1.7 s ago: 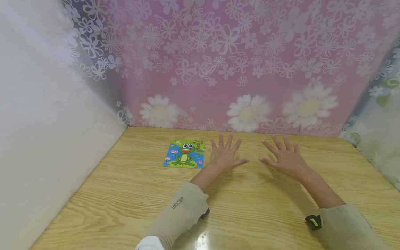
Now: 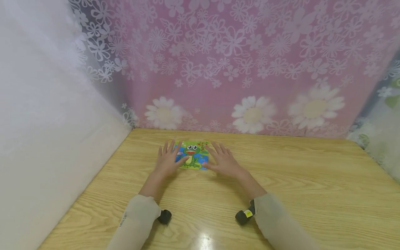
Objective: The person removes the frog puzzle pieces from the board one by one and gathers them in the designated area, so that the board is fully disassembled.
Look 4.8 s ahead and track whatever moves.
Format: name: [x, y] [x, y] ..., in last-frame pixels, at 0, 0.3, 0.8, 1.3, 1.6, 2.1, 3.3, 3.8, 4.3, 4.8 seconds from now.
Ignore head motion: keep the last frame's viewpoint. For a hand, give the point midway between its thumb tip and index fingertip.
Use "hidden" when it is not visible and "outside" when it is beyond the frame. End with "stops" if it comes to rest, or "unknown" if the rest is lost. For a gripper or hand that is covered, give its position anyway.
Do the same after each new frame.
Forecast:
frog puzzle board: [190, 156] [190, 156] [190, 155] [192, 156] [195, 158] [201, 162] [215, 172] [218, 174] [220, 176] [220, 181]
green and blue corner puzzle piece: [181, 145] [181, 145] [181, 145] [182, 146] [184, 148] [189, 152] [203, 160] [205, 162] [207, 163] [207, 167]
frog eyes puzzle piece: [192, 147] [192, 147] [192, 147] [193, 148] [195, 150] [201, 153] [216, 161] [219, 164] [221, 166] [221, 170]
fruit tree corner puzzle piece: [203, 147] [203, 147] [203, 146] [205, 147] [207, 149] [214, 153] [228, 161] [232, 163] [234, 165] [235, 169]
left hand: [189, 149] [186, 151] [187, 156] [189, 159] [191, 161] unknown
right hand: [208, 155] [200, 157] [200, 160] [203, 163] [206, 165] [213, 170] [230, 180] [233, 184] [235, 187] [237, 191]

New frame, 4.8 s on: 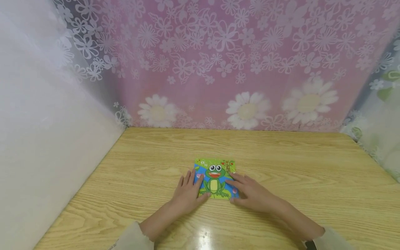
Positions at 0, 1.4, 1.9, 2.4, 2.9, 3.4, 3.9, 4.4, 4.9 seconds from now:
green and blue corner puzzle piece: [201, 165] [201, 167] [201, 167] [201, 167] [202, 167] [202, 168] [203, 168] [214, 164] [230, 165]
right hand: [231, 189] [210, 168] [207, 167] [207, 166] [207, 167] [207, 168] [207, 167] [217, 164] [235, 164]

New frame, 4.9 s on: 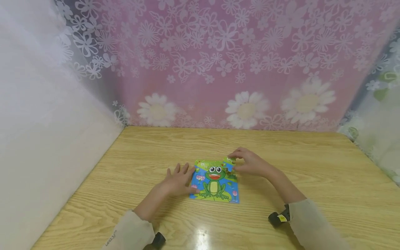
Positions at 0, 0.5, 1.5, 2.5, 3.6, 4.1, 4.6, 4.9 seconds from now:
green and blue corner puzzle piece: [230, 164] [242, 166] [245, 169] [245, 169] hidden [245, 169] stops
right hand: [235, 163] [246, 165] [249, 167] [250, 166] [219, 166] stops

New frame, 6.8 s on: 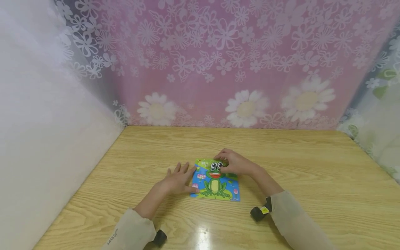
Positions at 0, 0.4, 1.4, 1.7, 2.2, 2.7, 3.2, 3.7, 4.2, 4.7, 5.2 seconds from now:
frog eyes puzzle piece: [217, 165] [228, 162] [258, 163] [261, 165] [263, 166] stops
right hand: [221, 164] [232, 162] [263, 162] [266, 163] [267, 166] [268, 166] [268, 166] [267, 167] [266, 165] [246, 163] [231, 167]

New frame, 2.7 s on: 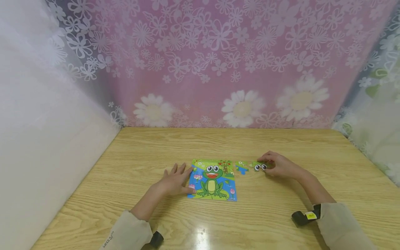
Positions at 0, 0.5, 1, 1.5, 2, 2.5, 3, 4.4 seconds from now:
right hand: [264, 166] [264, 166] [264, 166] [262, 164] [242, 163] [227, 167] stops

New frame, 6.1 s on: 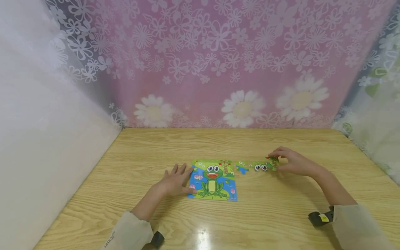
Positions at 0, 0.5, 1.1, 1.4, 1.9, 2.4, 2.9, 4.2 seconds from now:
right hand: [274, 162] [280, 164] [280, 166] [279, 166] [278, 163] [258, 162] [231, 165] [206, 175]

